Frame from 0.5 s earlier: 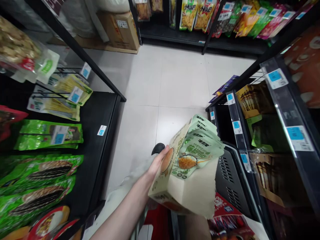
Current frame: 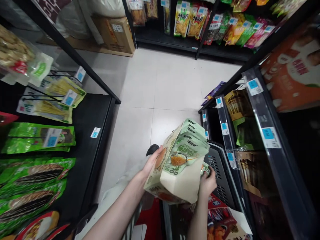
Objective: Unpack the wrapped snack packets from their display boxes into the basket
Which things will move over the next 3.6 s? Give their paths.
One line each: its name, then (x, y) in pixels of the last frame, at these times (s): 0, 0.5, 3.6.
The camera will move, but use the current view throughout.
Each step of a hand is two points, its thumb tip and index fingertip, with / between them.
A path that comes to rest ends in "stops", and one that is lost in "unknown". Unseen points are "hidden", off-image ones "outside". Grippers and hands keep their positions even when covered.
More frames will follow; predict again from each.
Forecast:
cream and green snack display box: (176, 168) (180, 174) (175, 179)
stack of light green snack packets: (186, 148) (190, 150) (193, 150)
left hand: (164, 146)/(178, 148) (169, 149)/(185, 151) (167, 151)/(183, 153)

